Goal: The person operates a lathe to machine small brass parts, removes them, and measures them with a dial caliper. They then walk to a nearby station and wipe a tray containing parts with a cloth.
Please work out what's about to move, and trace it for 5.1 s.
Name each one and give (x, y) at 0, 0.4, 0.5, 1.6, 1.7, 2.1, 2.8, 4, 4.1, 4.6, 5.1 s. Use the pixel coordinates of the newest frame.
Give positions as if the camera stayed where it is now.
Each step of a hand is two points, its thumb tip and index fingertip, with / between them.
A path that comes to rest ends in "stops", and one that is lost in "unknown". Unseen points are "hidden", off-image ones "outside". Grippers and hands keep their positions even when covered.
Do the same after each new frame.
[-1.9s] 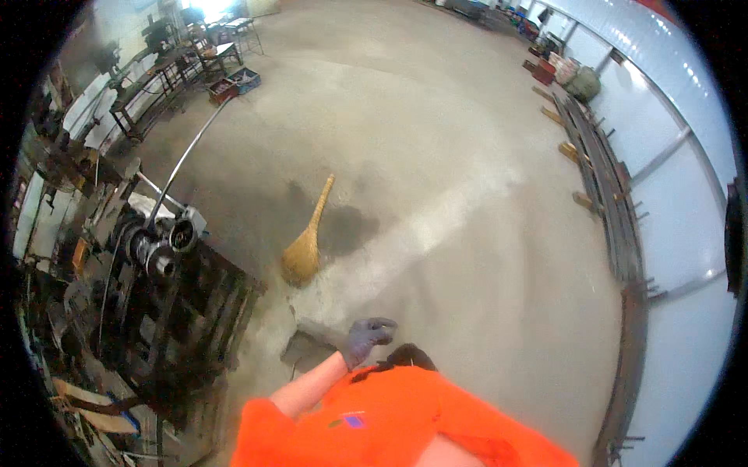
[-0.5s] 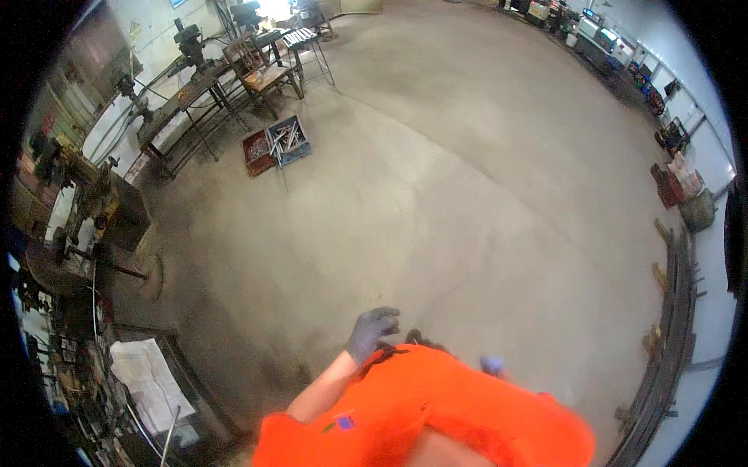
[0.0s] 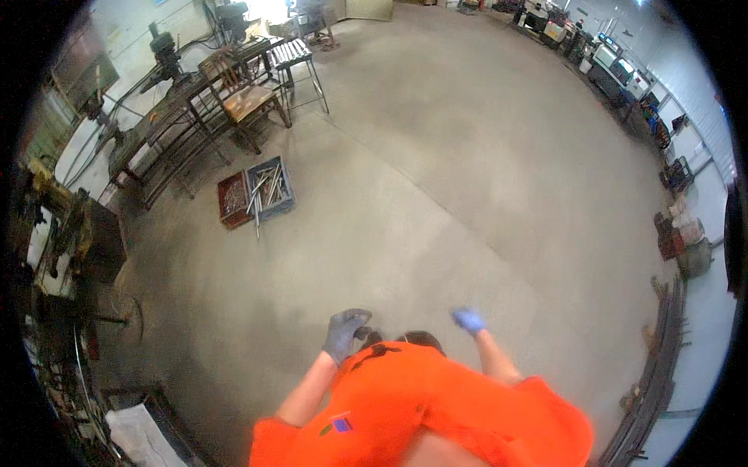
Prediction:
small brass part: hidden hidden hidden hidden hidden (311, 21) (289, 32) hidden hidden (301, 26) (328, 28)
left hand: (367, 317)/(371, 315) (368, 175)/(370, 179) (362, 148)/(363, 152) (333, 34)/(334, 39) (329, 32)/(330, 37) (312, 19)/(313, 23) (286, 32)/(289, 33) (281, 32)/(282, 33) (281, 31)/(282, 32) (299, 27)/(300, 28) (329, 27)/(329, 30)
right hand: (454, 312)/(455, 319) (463, 290)/(467, 298) (454, 221)/(459, 229) (383, 51)/(384, 54) (365, 33)/(366, 36) (326, 5)/(327, 8) outside outside outside (209, 13)/(208, 15) (293, 25)/(291, 26)

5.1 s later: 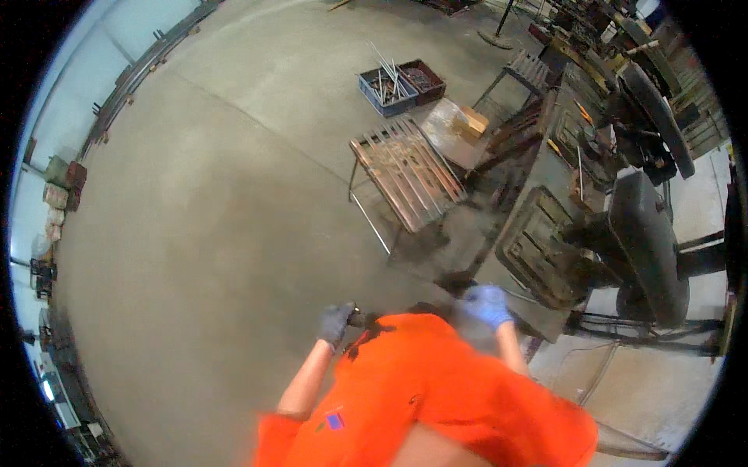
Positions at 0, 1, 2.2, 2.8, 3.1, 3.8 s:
small brass part: (355, 311) hidden outside outside outside outside
left hand: (349, 304)/(352, 310) (264, 95)/(265, 102) outside outside outside outside
right hand: (467, 296)/(472, 297) (256, 87)/(266, 92) outside outside outside outside

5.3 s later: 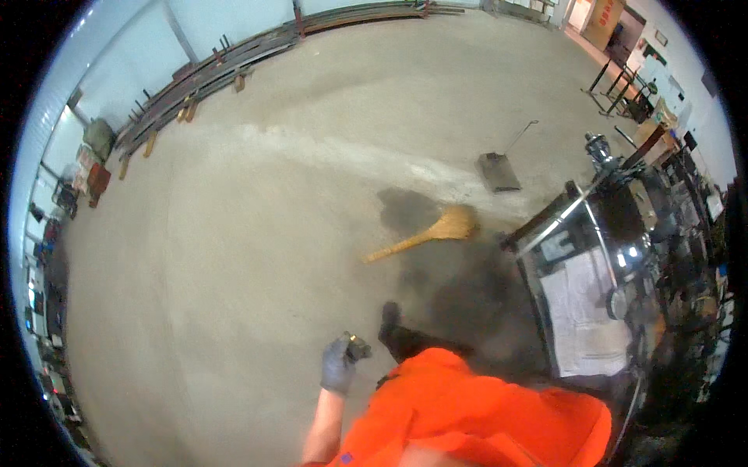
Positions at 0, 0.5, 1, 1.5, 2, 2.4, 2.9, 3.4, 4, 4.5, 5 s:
small brass part: (351, 337) (292, 194) (351, 72) (411, 38) (482, 35) (527, 35) (583, 53) (618, 71) (638, 95) (655, 104) (647, 98)
steel caliper: hidden (369, 163) (394, 86) (435, 52) (499, 51) (528, 52) (583, 61) (615, 79) (646, 102) stops
left hand: (343, 335)/(355, 341) (286, 191)/(296, 197) (348, 68)/(352, 76) (410, 34)/(412, 40) (482, 32)/(481, 37) (528, 33)/(527, 37) (584, 51)/(581, 55) (620, 69)/(617, 73) (639, 94)/(637, 96) (656, 102)/(654, 105) (648, 97)/(646, 99)
right hand: (479, 380)/(487, 383) (365, 175)/(373, 180) (382, 89)/(392, 93) (426, 49)/(434, 57) (490, 47)/(494, 54) (525, 49)/(527, 54) (575, 55)/(579, 60) (610, 73)/(613, 80) (642, 98)/(644, 102) (650, 104)/(651, 110) (650, 102)/(652, 107)

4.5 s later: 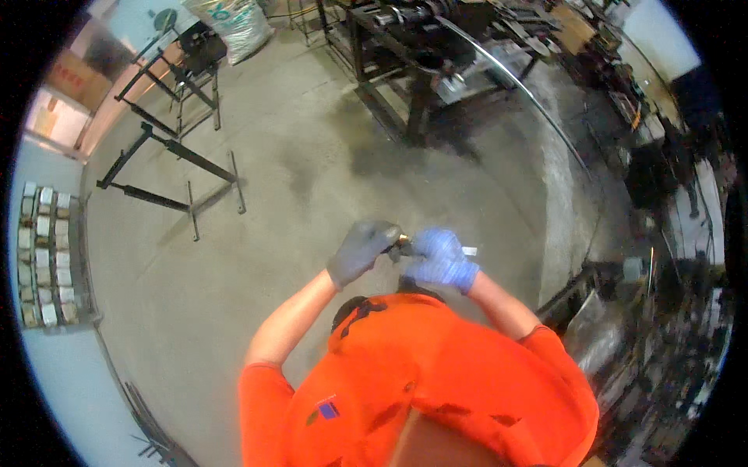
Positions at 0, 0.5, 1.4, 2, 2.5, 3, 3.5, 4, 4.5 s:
small brass part: (402, 238) (274, 156) (218, 84) (202, 39) (203, 12) outside outside outside outside
steel caliper: (418, 249) (315, 158) (251, 53) (228, 21) outside (248, 5) outside outside outside
left hand: (398, 231)/(400, 243) (267, 150)/(277, 161) (213, 84)/(218, 86) (199, 38)/(202, 40) (201, 11)/(203, 13) outside outside outside outside
right hand: (397, 269)/(417, 258) (312, 167)/(332, 161) (247, 55)/(258, 59) (224, 21)/(230, 26) outside/(238, 1) (245, 5)/(250, 7) outside outside outside

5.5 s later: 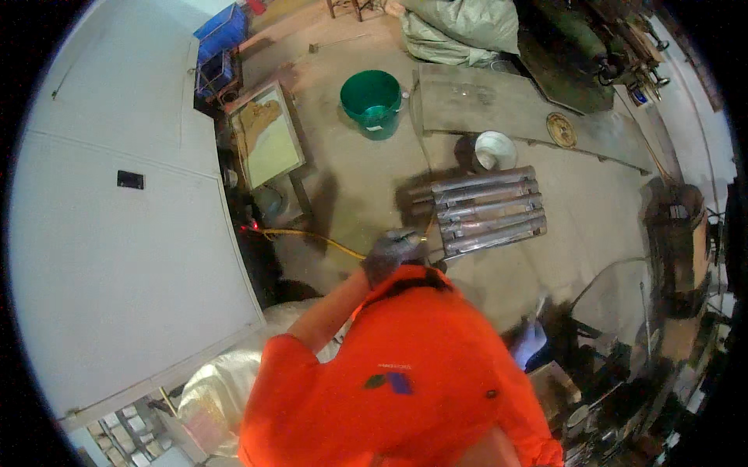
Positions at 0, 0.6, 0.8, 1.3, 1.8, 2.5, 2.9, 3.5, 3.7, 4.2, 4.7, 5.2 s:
steel caliper: (538, 313) (466, 209) (411, 169) (308, 119) (286, 82) (245, 55) (259, 59) (284, 23) (290, 24) (325, 33) (326, 25) (329, 22)
long-handled metal scraper: (333, 42) (333, 42) (333, 42) (333, 42) (333, 42) (333, 42) (333, 42) (333, 42) (333, 42) (334, 42) (328, 32) (312, 7)
left hand: (412, 246)/(416, 240) (373, 210)/(379, 205) (340, 180)/(346, 179) (309, 134)/(320, 132) (299, 81)/(308, 80) (255, 51)/(250, 48) (252, 62)/(254, 61) (272, 26)/(278, 25) (278, 28)/(286, 26) (309, 36)/(319, 37) (312, 28)/(319, 29) (317, 25)/(320, 28)
right hand: (529, 318)/(524, 319) (463, 228)/(470, 235) (410, 186)/(420, 188) (311, 131)/(320, 126) (293, 81)/(303, 82) (290, 44)/(299, 47) (315, 12)/(325, 16) (355, 4)/(364, 6) (367, 19)/(373, 21) (370, 43)/(373, 41) (352, 33)/(355, 38) (335, 12)/(339, 13)

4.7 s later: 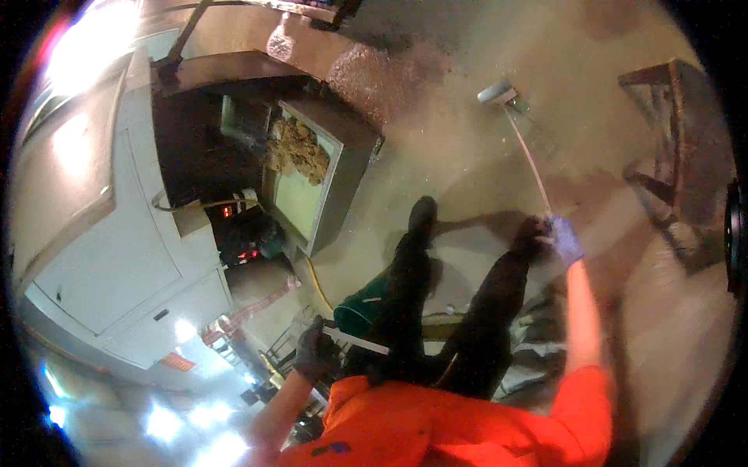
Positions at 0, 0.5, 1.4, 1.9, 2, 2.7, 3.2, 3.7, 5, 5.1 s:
steel caliper: (344, 337) (318, 366) (361, 388) (361, 368) (357, 368) (359, 381) (369, 368) (356, 357) (352, 362) (350, 367)
long-handled metal scraper: (526, 152) (464, 203) (291, 204) (293, 188) (297, 184) (318, 179) (291, 186) (304, 184) (321, 176) (325, 168)
left hand: (318, 319)/(331, 326) (296, 356)/(306, 351) (355, 388)/(361, 382) (356, 381)/(364, 376) (352, 378)/(360, 372) (355, 383)/(360, 379) (365, 378)/(371, 372) (354, 365)/(358, 361) (348, 370)/(354, 366) (347, 371)/(353, 366)
right hand: (549, 211)/(540, 217) (485, 276)/(491, 281) (304, 210)/(310, 197) (303, 191)/(307, 181) (309, 188)/(311, 178) (330, 179)/(331, 170) (293, 190)/(297, 181) (306, 184)/(308, 176) (321, 167)/(323, 156) (325, 160)/(327, 150)

